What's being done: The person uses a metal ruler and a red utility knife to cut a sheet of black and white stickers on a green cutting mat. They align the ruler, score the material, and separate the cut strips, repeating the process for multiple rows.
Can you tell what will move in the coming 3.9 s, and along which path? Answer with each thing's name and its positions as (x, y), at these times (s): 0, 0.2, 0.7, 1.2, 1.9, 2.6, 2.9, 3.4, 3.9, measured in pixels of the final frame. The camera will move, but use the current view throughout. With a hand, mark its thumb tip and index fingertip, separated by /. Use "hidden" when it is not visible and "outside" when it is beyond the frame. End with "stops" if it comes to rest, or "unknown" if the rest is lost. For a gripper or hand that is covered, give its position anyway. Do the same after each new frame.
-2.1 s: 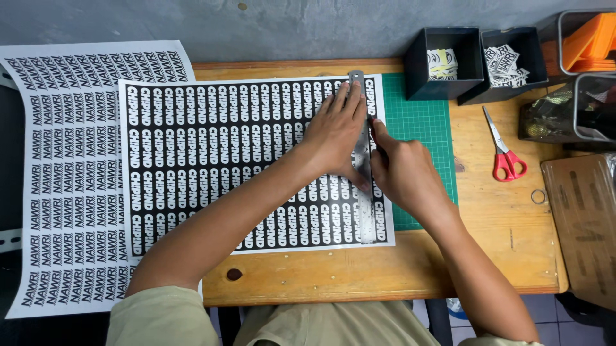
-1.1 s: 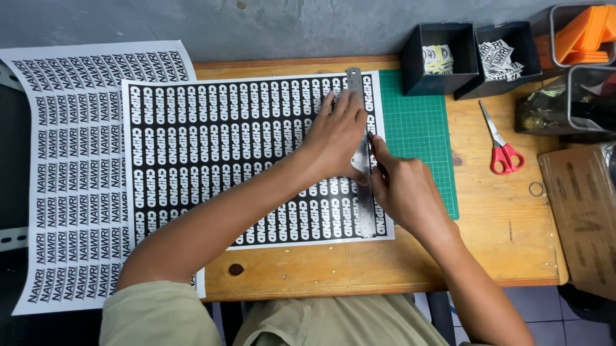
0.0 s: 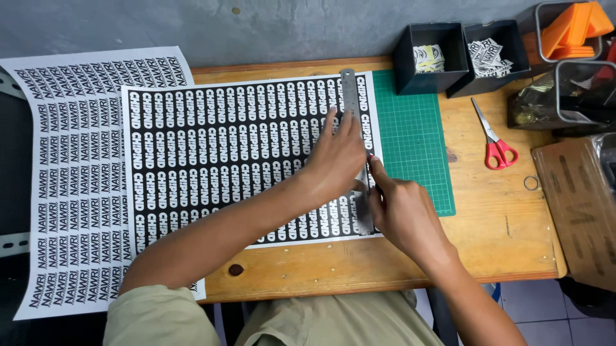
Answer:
red utility knife: (376, 185) (378, 187) (377, 196) (379, 210) (382, 228) (384, 248) (384, 251) (383, 258) (383, 258)
left hand: (364, 189)/(356, 137) (363, 188)/(356, 153) (360, 196)/(349, 161) (362, 197)/(351, 160) (360, 188)/(359, 174) (362, 207)/(362, 175) (360, 192)/(368, 189) (355, 199)/(364, 189) (360, 196)/(367, 187)
right hand: (377, 192)/(372, 161) (379, 193)/(373, 162) (379, 203)/(375, 171) (382, 217)/(375, 186) (381, 233)/(374, 202) (384, 262)/(379, 224) (383, 262)/(379, 223) (385, 275)/(380, 238) (383, 277)/(380, 239)

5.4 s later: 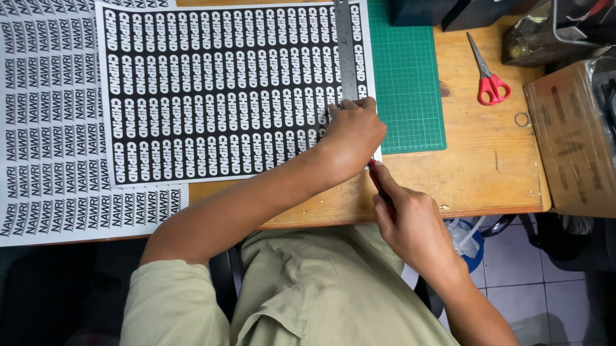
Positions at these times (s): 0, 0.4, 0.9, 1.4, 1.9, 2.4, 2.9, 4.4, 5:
metal ruler: (349, 79) (350, 79) (350, 79) (350, 83) (351, 80) (351, 74) (350, 67) stops
red utility knife: (382, 188) (379, 188) (384, 186) (410, 122) (386, 85) (377, 90) (373, 87) (373, 65) (371, 70)
black and white CHIPIND sticker sheet: (241, 88) (241, 88) (241, 88) (241, 88) (241, 88) (241, 88) (241, 89) (239, 71) (238, 70)
left hand: (354, 134)/(362, 124) (355, 133)/(363, 125) (354, 134)/(363, 125) (354, 163)/(357, 120) (361, 165)/(362, 97) (360, 158)/(361, 91) (361, 149)/(360, 85) (357, 131)/(358, 69) (362, 142)/(356, 75)
right hand: (378, 202)/(372, 166) (375, 202)/(372, 168) (375, 198)/(370, 161) (406, 145)/(415, 112) (368, 117)/(382, 75) (368, 115)/(375, 77) (369, 105)/(370, 73) (367, 80)/(378, 44) (365, 84)/(373, 48)

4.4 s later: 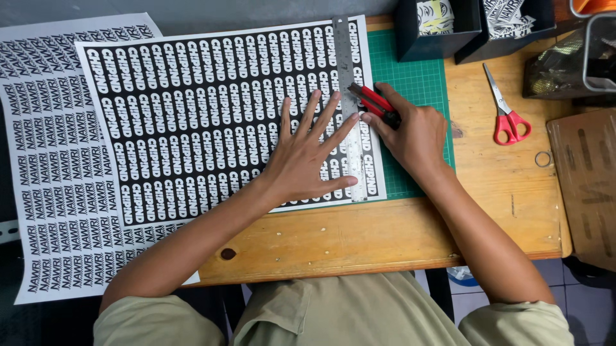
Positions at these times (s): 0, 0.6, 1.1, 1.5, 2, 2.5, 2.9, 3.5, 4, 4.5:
red utility knife: (375, 104) (374, 109) (374, 110) (375, 108) (377, 106) (377, 106) (377, 106) (394, 110) (387, 213) (379, 219)
left hand: (359, 182)/(359, 115) (365, 194)/(356, 121) (365, 193)/(356, 122) (364, 193)/(356, 121) (363, 192)/(351, 118) (364, 193)/(353, 117) (365, 192)/(352, 118) (363, 191)/(351, 118) (364, 191)/(351, 119) (362, 192)/(351, 133)
right hand: (369, 120)/(380, 82) (367, 124)/(376, 86) (368, 125)/(375, 86) (369, 124)/(376, 87) (373, 121)/(377, 86) (375, 122)/(378, 86) (375, 124)/(378, 86) (382, 132)/(388, 87) (386, 234)/(384, 191) (378, 238)/(376, 193)

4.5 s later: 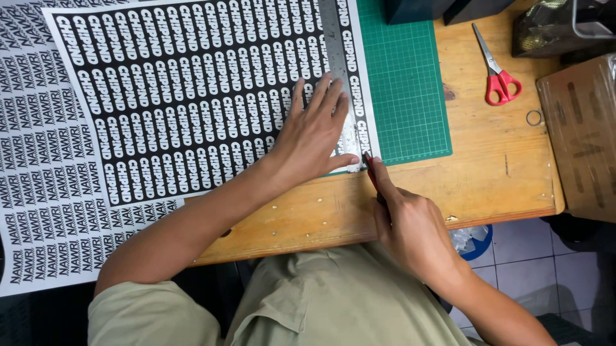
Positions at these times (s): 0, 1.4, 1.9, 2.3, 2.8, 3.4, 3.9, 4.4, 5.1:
metal ruler: (340, 75) (339, 77) (323, 82) (325, 84) (325, 83) (324, 81) (323, 73) stops
red utility knife: (376, 183) (392, 203) (418, 91) (447, 109) (447, 109) (447, 109) (447, 109) (447, 109) hidden
narrow CHIPIND sticker strip: hidden hidden hidden hidden hidden (367, 66) (347, 77) (353, 73) (375, 56)
left hand: (357, 162)/(344, 101) (350, 166)/(348, 148) (337, 138)/(336, 116) (331, 97)/(333, 67) (335, 102)/(337, 68) (336, 96)/(334, 63) (337, 63)/(338, 66) (335, 63)/(336, 67) (364, 125)/(366, 123)
right hand: (376, 205)/(372, 160) (396, 227)/(386, 181) (420, 115)/(428, 84) (367, 65)/(367, 29) (356, 47)/outside (374, 42)/outside (353, 66)/(357, 32) (352, 67)/(354, 57) (375, 38)/(378, 35)

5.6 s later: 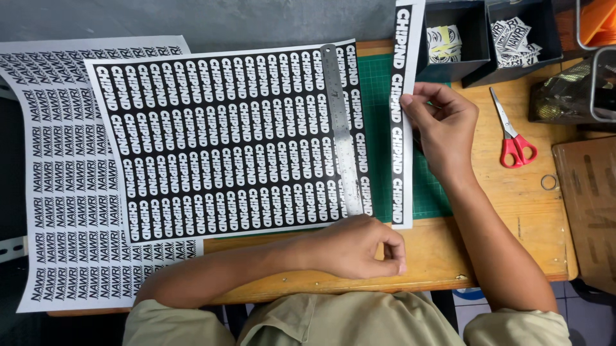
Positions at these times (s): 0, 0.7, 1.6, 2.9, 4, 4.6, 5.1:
metal ruler: (342, 135) (342, 135) (343, 136) (348, 147) (359, 162) (358, 159) (358, 154)
black and white CHIPIND sticker sheet: (235, 142) (235, 142) (235, 142) (243, 155) (255, 166) (252, 161) (252, 157)
narrow CHIPIND sticker strip: (401, 117) (382, 140) (400, 138) (435, 131) stops
left hand: (400, 266)/(397, 266) (379, 183)/(382, 144) (384, 189)/(388, 149) (351, 180)/(330, 100) (362, 200)/(353, 119) (362, 191)/(353, 112) (365, 171)/(353, 92)
right hand: (405, 96)/(410, 89) (419, 148)/(443, 128) (393, 129)/(394, 101) (365, 143)/(361, 110) (370, 151)/(365, 113) (365, 135)/(365, 102) (364, 135)/(366, 97)

